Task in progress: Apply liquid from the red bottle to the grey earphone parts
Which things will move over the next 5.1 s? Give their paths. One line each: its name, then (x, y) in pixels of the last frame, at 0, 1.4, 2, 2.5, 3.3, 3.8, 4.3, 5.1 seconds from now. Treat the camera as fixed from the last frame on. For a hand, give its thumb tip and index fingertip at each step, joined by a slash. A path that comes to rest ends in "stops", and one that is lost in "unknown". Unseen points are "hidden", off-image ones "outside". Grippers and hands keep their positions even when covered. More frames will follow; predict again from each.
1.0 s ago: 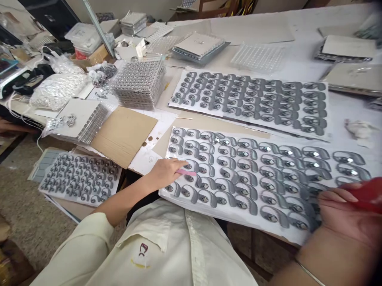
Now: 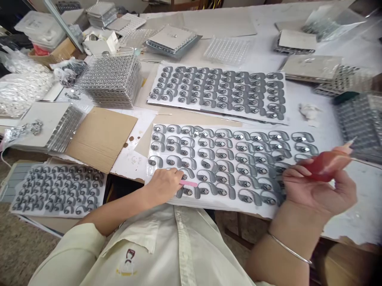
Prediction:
red squeeze bottle: (327, 164) (326, 166) (328, 162) (348, 145) (309, 161) (303, 161) (280, 144) (239, 116)
pink flat tool: (187, 184) (176, 156) (168, 140) (129, 176) (202, 130) (191, 133) hidden hidden
left hand: (181, 183)/(180, 178) (169, 156)/(169, 155) (170, 142)/(169, 136) (138, 175)/(135, 182) (200, 137)/(196, 135) (204, 130)/(197, 132) (199, 122)/(190, 125) (202, 123)/(190, 126)
right hand: (334, 173)/(333, 153) (333, 173)/(339, 154) (333, 174)/(339, 151) (373, 162)/(350, 146) (325, 170)/(321, 152) (314, 169)/(313, 155) (273, 151)/(285, 143) (205, 132)/(212, 128)

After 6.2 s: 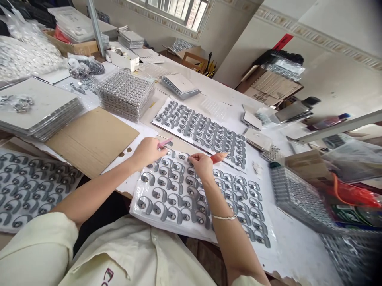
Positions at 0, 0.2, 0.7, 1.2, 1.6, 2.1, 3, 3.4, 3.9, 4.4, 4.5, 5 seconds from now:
red squeeze bottle: (218, 157) (217, 157) (217, 157) (215, 157) (215, 157) (215, 157) (242, 156) (236, 138) (219, 108) (194, 126) (194, 126) (183, 138)
pink flat tool: (165, 143) (141, 151) (148, 195) (114, 207) (118, 203) (127, 205) (147, 123) (146, 130) (150, 142) (148, 157) (148, 160) (148, 163)
thin cotton swab: hidden hidden hidden hidden hidden hidden hidden hidden (163, 134) (162, 146) (162, 147) (161, 149)
left hand: (166, 150)/(160, 153) (144, 158)/(141, 156) (139, 190)/(138, 192) (126, 206)/(122, 206) (129, 207)/(124, 207) (138, 207)/(133, 209) (147, 125)/(157, 127) (157, 129)/(157, 130) (160, 138)/(166, 135) (158, 151)/(161, 151) stops
right hand: (190, 156)/(191, 158) (188, 157)/(189, 157) (188, 165)/(189, 166) (284, 230)/(278, 231) (265, 214)/(261, 213) (226, 202)/(223, 201) (239, 149)/(241, 152) (227, 136)/(230, 135) (225, 105)/(215, 111) (199, 114)/(190, 121) (196, 115)/(187, 123) (176, 131)/(177, 133)

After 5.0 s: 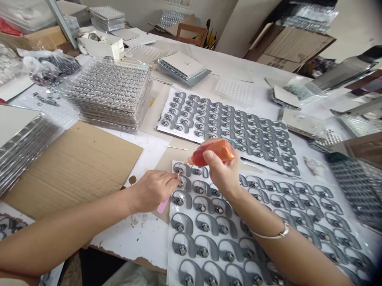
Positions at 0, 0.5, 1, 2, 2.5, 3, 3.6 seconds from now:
red squeeze bottle: (212, 153) (206, 163) (202, 163) (204, 163) (205, 164) (207, 165) (218, 176)
pink flat tool: (163, 204) (165, 211) (165, 213) (164, 213) (165, 213) (165, 212) (167, 209)
right hand: (203, 151)/(202, 149) (191, 160)/(196, 158) (188, 160)/(193, 160) (190, 159)/(193, 161) (190, 160)/(194, 162) (194, 159)/(198, 161) (206, 177)/(214, 165)

